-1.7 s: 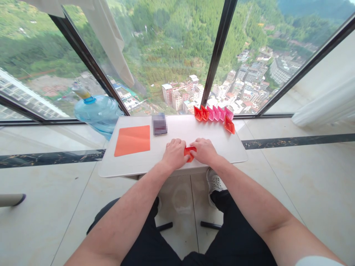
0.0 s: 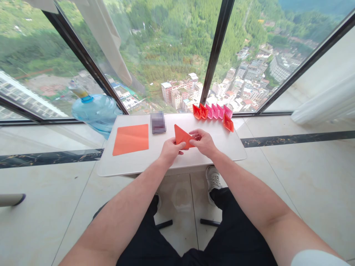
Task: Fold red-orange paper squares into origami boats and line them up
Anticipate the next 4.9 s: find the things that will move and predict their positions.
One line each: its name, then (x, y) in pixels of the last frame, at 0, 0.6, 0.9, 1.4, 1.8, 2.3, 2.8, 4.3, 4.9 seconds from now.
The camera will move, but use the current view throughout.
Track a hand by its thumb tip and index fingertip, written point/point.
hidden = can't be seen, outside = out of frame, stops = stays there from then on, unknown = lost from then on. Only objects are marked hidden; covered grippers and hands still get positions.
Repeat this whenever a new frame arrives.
folded red-orange paper: (183, 137) (181, 137) (182, 138) (182, 138) (181, 138) (182, 143) (186, 150) (186, 158) (185, 158)
left hand: (188, 142)/(186, 139) (182, 136)/(184, 136) (181, 136)/(183, 135) (182, 138)/(184, 135) (183, 137)/(184, 134) (182, 142)/(176, 130) (180, 145)/(184, 144) (179, 153)/(181, 154) (176, 153)/(178, 155)
right hand: (191, 141)/(189, 135) (190, 141)/(187, 134) (189, 141)/(186, 134) (190, 140)/(186, 134) (189, 140)/(184, 134) (189, 142)/(184, 138) (190, 146)/(185, 143) (191, 151)/(191, 153) (191, 152)/(190, 152)

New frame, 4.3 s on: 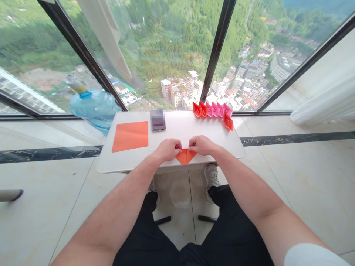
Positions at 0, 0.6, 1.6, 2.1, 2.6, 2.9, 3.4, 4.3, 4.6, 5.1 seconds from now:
folded red-orange paper: (185, 155) (184, 155) (184, 155) (183, 151) (184, 143) (184, 143) (185, 144) (185, 148) (186, 148) (186, 155)
left hand: (179, 151)/(181, 152) (175, 150)/(177, 152) (174, 149)/(176, 152) (174, 145)/(176, 147) (176, 142)/(178, 133) (176, 143)/(180, 135) (177, 143)/(181, 135) (179, 146)/(181, 143) (178, 147)/(178, 145) (176, 150)/(176, 152)
right hand: (191, 149)/(190, 150) (190, 149)/(190, 150) (193, 149)/(190, 148) (190, 149)/(184, 146) (192, 142)/(188, 138) (191, 142)/(188, 138) (191, 143)/(187, 139) (189, 146)/(183, 143) (192, 146)/(192, 146) (191, 149)/(190, 149)

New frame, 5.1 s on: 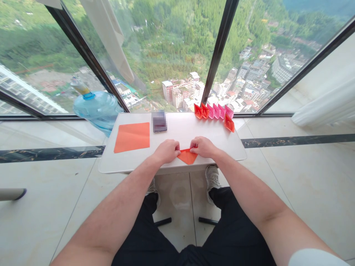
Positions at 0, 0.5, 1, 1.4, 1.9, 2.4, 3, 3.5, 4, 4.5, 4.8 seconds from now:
left hand: (178, 151)/(178, 153) (177, 151)/(179, 152) (173, 151)/(177, 153) (178, 153)/(178, 154) (178, 156)/(179, 159) (180, 161)/(181, 156) (186, 158)/(185, 156) (186, 156)/(187, 152) (187, 156)/(188, 153) (186, 155)/(187, 153) (186, 152)/(186, 152)
right hand: (192, 150)/(191, 150) (186, 150)/(185, 151) (186, 150)/(184, 151) (185, 151)/(184, 153) (185, 151)/(185, 154) (184, 152)/(185, 154) (190, 150)/(185, 151) (194, 150)/(190, 149) (194, 148)/(192, 149) (193, 148)/(194, 150) (196, 147)/(195, 148)

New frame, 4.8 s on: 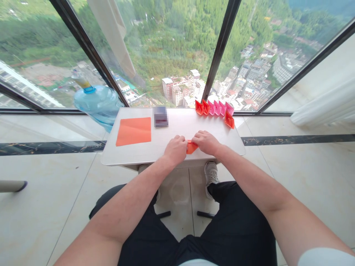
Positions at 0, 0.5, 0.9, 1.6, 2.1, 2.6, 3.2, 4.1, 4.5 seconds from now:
left hand: (186, 147)/(186, 147) (184, 148)/(190, 143) (189, 147)/(190, 145) (193, 149)/(192, 146) (192, 149)/(190, 149) (193, 149)/(191, 148) (195, 153)/(192, 145) stops
right hand: (196, 143)/(194, 144) (197, 141)/(197, 143) (200, 140)/(198, 142) (203, 143)/(202, 145) (206, 146)/(203, 147) (205, 148)/(201, 147) (201, 151)/(196, 142) (198, 151)/(193, 142) (205, 150)/(202, 146)

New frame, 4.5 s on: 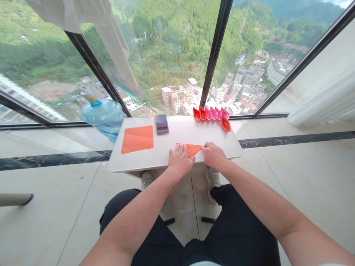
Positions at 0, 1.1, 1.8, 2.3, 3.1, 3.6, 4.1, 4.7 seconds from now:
folded red-orange paper: (191, 149) (189, 145) (188, 136) (188, 140) (189, 150) stops
left hand: (194, 156)/(188, 146) (190, 150)/(186, 144) (189, 138)/(190, 138) (187, 137)/(183, 132) (179, 146)/(182, 147) (177, 146)/(181, 148) (180, 148)/(183, 146) (182, 149)/(183, 150)
right hand: (205, 153)/(202, 149) (195, 149)/(191, 144) (190, 137)/(190, 130) (190, 141)/(189, 137) (194, 145)/(191, 145) (196, 144)/(193, 146) (189, 146)/(188, 148) (193, 148)/(190, 150)

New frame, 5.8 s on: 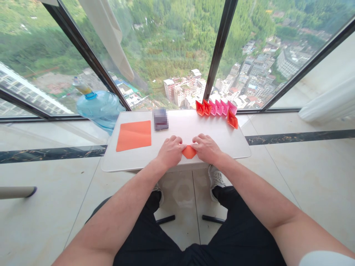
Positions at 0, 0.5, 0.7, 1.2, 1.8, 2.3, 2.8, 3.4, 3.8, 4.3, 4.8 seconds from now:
folded red-orange paper: (189, 151) (188, 151) (189, 151) (194, 148) stops
left hand: (182, 150)/(185, 150) (186, 158)/(188, 152) (187, 158)/(188, 150) (193, 152)/(192, 147) (193, 147)/(194, 147) (194, 148)/(196, 146) (193, 149)/(195, 148) stops
right hand: (196, 148)/(194, 150) (192, 150)/(191, 151) (192, 151)/(191, 151) (200, 143)/(197, 145) (203, 143)/(200, 145) (203, 144)/(200, 146) (206, 147)/(200, 149) (207, 144)/(200, 144) (203, 145)/(200, 142) (202, 144)/(201, 147) (202, 145)/(203, 149)

